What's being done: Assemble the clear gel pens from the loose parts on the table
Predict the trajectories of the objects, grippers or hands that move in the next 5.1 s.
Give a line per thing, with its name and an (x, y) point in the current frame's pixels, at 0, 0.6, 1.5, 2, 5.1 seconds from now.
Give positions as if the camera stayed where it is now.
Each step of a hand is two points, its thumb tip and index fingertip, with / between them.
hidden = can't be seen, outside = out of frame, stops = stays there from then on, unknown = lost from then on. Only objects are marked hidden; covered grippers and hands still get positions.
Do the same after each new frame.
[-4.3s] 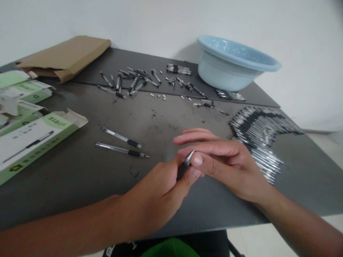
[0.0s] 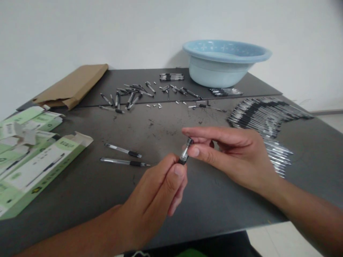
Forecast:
clear gel pen with black grip and silver tip: (182, 161) (181, 158) (231, 119) (244, 81) hidden
clear pen cap with black clip: (187, 147) (185, 148) (237, 79) (235, 73) hidden
left hand: (183, 165)/(182, 195) (183, 163)/(183, 190) (166, 150)/(187, 157) (174, 162)/(188, 185) (196, 182)/(184, 186)
right hand: (187, 155)/(182, 133) (187, 153)/(179, 134) (237, 88)/(219, 100) (242, 84)/(233, 75) (178, 84)/(179, 82)

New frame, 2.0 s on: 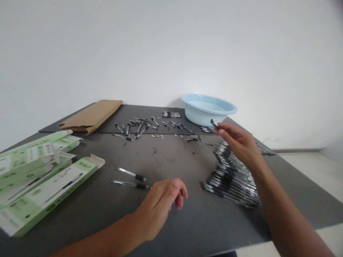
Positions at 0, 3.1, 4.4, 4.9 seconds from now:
clear pen barrel with black grip: (188, 130) (188, 130) (185, 129) (172, 144)
left hand: (179, 179)/(187, 202) (193, 204)/(183, 208) (191, 206)/(179, 214) (167, 159)/(166, 156)
right hand: (218, 131)/(214, 124) (178, 121)/(179, 120) (187, 131)/(189, 130) (176, 152)/(177, 152)

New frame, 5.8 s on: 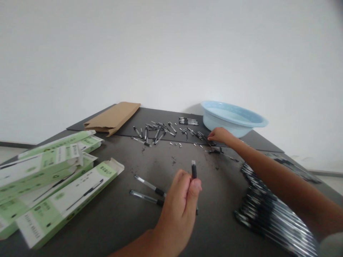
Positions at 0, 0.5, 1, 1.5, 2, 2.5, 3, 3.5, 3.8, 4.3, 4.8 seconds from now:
clear pen barrel with black grip: (195, 178) (202, 183) (210, 190) (219, 206) (221, 209) (222, 210) (221, 207) (220, 206) (219, 203) (218, 200) (216, 197)
thin black ink refill: hidden (212, 128) (244, 158) (295, 183) (290, 184) (291, 185) (228, 199) hidden hidden hidden hidden
left hand: (195, 181)/(198, 195) (204, 187)/(202, 204) (213, 196)/(212, 210) (223, 213)/(222, 219) (223, 217)/(225, 219) (225, 218)/(225, 218) (225, 217)/(226, 219) (227, 217)/(221, 222) (223, 214)/(222, 221) (220, 211)/(219, 220) (218, 208)/(219, 215)
right hand: (208, 139)/(208, 136) (215, 132)/(214, 129) (249, 170)/(236, 154) (312, 173)/(294, 188) (300, 173)/(281, 187) (296, 176)/(280, 190) (249, 225)/(235, 190) (256, 150)/(249, 150) (232, 146)/(228, 143) (217, 146)/(217, 144) (217, 145)/(217, 143)

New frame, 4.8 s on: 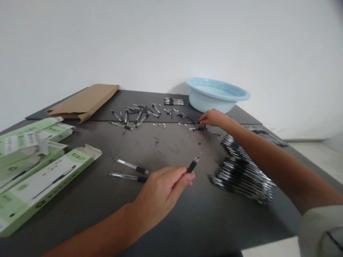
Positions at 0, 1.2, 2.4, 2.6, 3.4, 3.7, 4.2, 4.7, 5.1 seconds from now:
clear pen barrel with black grip: (191, 168) (179, 159) (173, 160) (176, 163) (179, 167) (182, 169) (179, 169) (181, 172) (182, 172)
black plastic pen clip: (199, 123) (201, 148) (196, 174) (197, 177) (190, 167) (192, 168) (188, 165) stops
left hand: (191, 177)/(193, 183) (181, 163)/(179, 179) (193, 176)/(188, 173) (196, 180)/(186, 180) (189, 175)/(186, 176) (190, 177)/(185, 176) (186, 174)/(184, 171) stops
right hand: (201, 123)/(201, 121) (208, 148)/(202, 147) (198, 176)/(193, 179) (196, 175)/(198, 184) (207, 138)/(204, 131) (187, 125)/(185, 123) (173, 112)/(174, 111) (170, 112)/(170, 111) (170, 114)/(171, 113)

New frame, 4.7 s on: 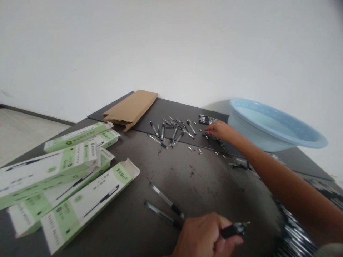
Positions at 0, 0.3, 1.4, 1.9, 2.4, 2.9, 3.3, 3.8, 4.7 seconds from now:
clear pen barrel with black grip: (227, 232) (227, 230) hidden (207, 203) (210, 215) (213, 213) (217, 210) (224, 205) (207, 194)
black plastic pen clip: (240, 230) (239, 228) hidden (224, 203) (242, 222) (239, 222) (242, 228) (247, 227) (259, 227)
clear plastic pen cap shell: hidden hidden (188, 122) (210, 138) (264, 212) (260, 253) (246, 254) (242, 248) (226, 216)
right hand: (206, 133)/(206, 131) (207, 135)/(207, 133) (189, 122)/(190, 120) (213, 144)/(213, 142) (266, 223)/(249, 201) outside/(258, 254) outside outside/(243, 215) (260, 230)/(256, 214)

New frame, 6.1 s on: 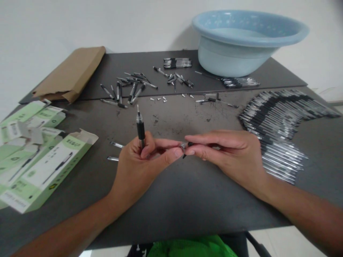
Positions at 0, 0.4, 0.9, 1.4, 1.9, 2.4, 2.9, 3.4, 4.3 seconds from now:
clear pen barrel with black grip: (141, 134) (142, 136) (139, 133) (145, 131) (150, 132) (150, 132) (152, 132) (153, 130) (149, 127)
black plastic pen clip: (187, 148) (187, 146) (183, 144) (182, 149) (181, 148) (181, 146) (184, 147) (183, 152) (179, 145)
left hand: (179, 151)/(148, 162) (181, 153)/(148, 165) (179, 151)/(147, 160) (182, 154)/(150, 159) (181, 152)/(151, 155) (182, 149)/(152, 154) (185, 154)/(153, 159) (184, 150)/(153, 153) (182, 149)/(149, 153)
right hand: (189, 153)/(187, 139) (185, 155)/(186, 145) (188, 153)/(177, 144) (187, 154)/(178, 148) (184, 162)/(180, 142) (183, 157)/(173, 143) (187, 157)/(180, 146) (188, 155)/(183, 148) (188, 156)/(186, 144)

